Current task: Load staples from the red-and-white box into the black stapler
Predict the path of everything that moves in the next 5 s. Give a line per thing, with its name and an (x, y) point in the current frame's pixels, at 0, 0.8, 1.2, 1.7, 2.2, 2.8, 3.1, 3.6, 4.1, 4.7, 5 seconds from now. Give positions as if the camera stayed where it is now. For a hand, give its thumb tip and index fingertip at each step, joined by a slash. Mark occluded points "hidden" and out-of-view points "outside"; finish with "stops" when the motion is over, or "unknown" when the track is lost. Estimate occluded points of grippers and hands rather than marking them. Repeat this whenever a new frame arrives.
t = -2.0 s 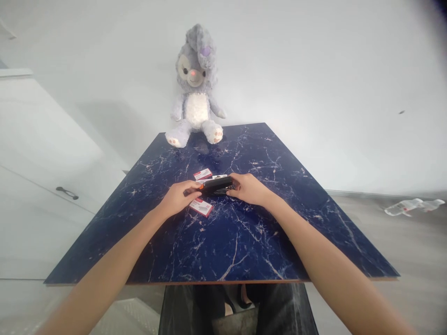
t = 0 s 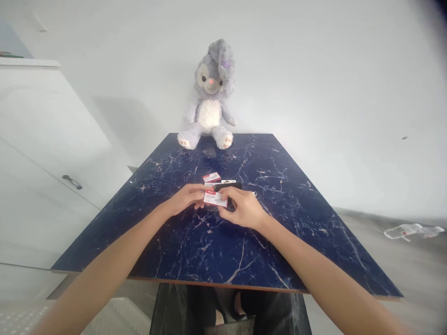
red-and-white staple box: (216, 198) (215, 199) (206, 191) (201, 187) (203, 187) (203, 183) (204, 184) (204, 186) (213, 197) (209, 205) (210, 206)
left hand: (206, 196)/(214, 192) (206, 195)/(212, 192) (199, 187)/(204, 184) (194, 182)/(197, 180) (196, 182)/(199, 181) (195, 179)/(199, 177) (195, 182)/(200, 178) (198, 186)/(202, 182) (206, 198)/(210, 193) (199, 205)/(216, 192) (202, 204)/(220, 187)
right hand: (223, 208)/(224, 201) (221, 208)/(223, 198) (223, 204)/(225, 194) (227, 202)/(223, 197) (230, 195)/(226, 196) (238, 184)/(234, 183) (238, 184)/(234, 186) (238, 187)/(234, 190) (230, 196)/(227, 193) (225, 202)/(222, 195) (225, 196)/(224, 193)

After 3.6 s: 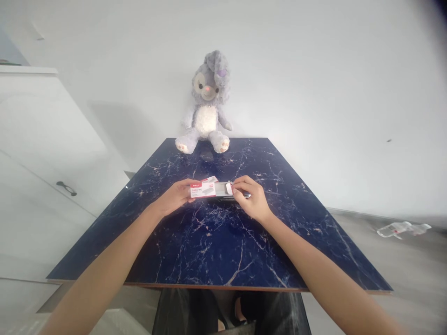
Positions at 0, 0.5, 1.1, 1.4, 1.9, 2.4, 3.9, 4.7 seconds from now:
red-and-white staple box: (203, 190) (214, 200) (213, 207) (215, 208) (217, 210) (223, 218) (216, 216) (216, 216)
strip of metal staples: hidden hidden hidden hidden (252, 173) (243, 190) hidden hidden
left hand: (197, 190)/(201, 186) (206, 201)/(209, 196) (199, 208)/(215, 195) (202, 206)/(219, 190) (207, 212)/(216, 193) (213, 222)/(223, 210) (200, 187)/(201, 186) (207, 195)/(209, 189)
right hand: (236, 190)/(232, 193) (229, 199)/(225, 196) (223, 204)/(221, 198) (224, 199)/(222, 195) (250, 174)/(250, 171) (247, 191)/(243, 189) (246, 197)/(243, 197) (250, 195)/(242, 189)

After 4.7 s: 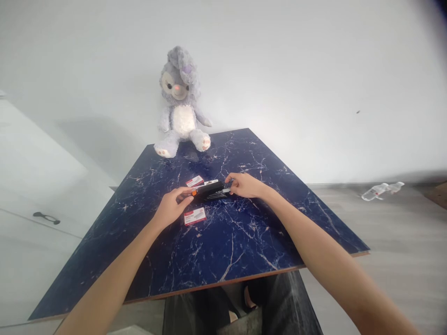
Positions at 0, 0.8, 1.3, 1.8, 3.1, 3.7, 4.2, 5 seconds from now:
black stapler with orange tip: (209, 190) (207, 190) (206, 191) (208, 192) (216, 197) stops
red-and-white staple box: (195, 216) (195, 216) (195, 216) (195, 216) (195, 216) (194, 224) (205, 205) (203, 204)
red-and-white staple box: hidden hidden hidden (196, 190) (206, 205) (204, 209) hidden hidden
left hand: (192, 198)/(193, 191) (193, 198)/(191, 192) (192, 199)/(191, 195) (195, 203)/(194, 196) (202, 210)/(209, 209) (200, 235)/(195, 219) (207, 219)/(208, 193) (202, 217)/(205, 194)
right hand: (234, 189)/(226, 184) (226, 191)/(228, 188) (225, 189)/(230, 187) (224, 186)/(231, 187) (226, 195)/(229, 200) (219, 193)/(222, 197) (221, 191)/(223, 195) (219, 191)/(221, 193)

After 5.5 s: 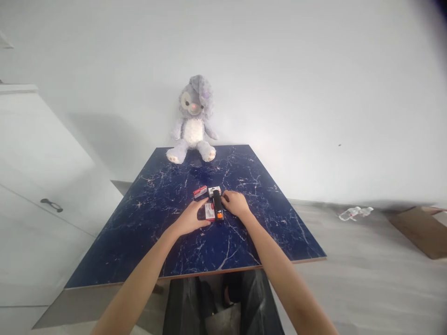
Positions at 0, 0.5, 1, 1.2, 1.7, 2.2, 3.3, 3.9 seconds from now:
red-and-white staple box: (200, 192) (200, 192) (193, 193) (198, 201) (211, 210) stops
small white box with black print: (214, 190) (214, 190) (214, 190) (214, 190) (214, 190) (213, 189) (209, 199) (209, 199)
left hand: (210, 222)/(210, 197) (191, 200)/(188, 191) (192, 197)/(190, 193) (198, 205)/(195, 203) (212, 217)/(209, 214) (203, 194)/(206, 187) (200, 195)/(207, 197) (215, 225)/(207, 201)
right hand: (224, 196)/(225, 198) (228, 206)/(228, 208) (227, 204)/(228, 206) (227, 204)/(229, 205) (227, 205)/(228, 206) (229, 193)/(225, 190) (229, 196)/(226, 192) (220, 221)/(223, 206)

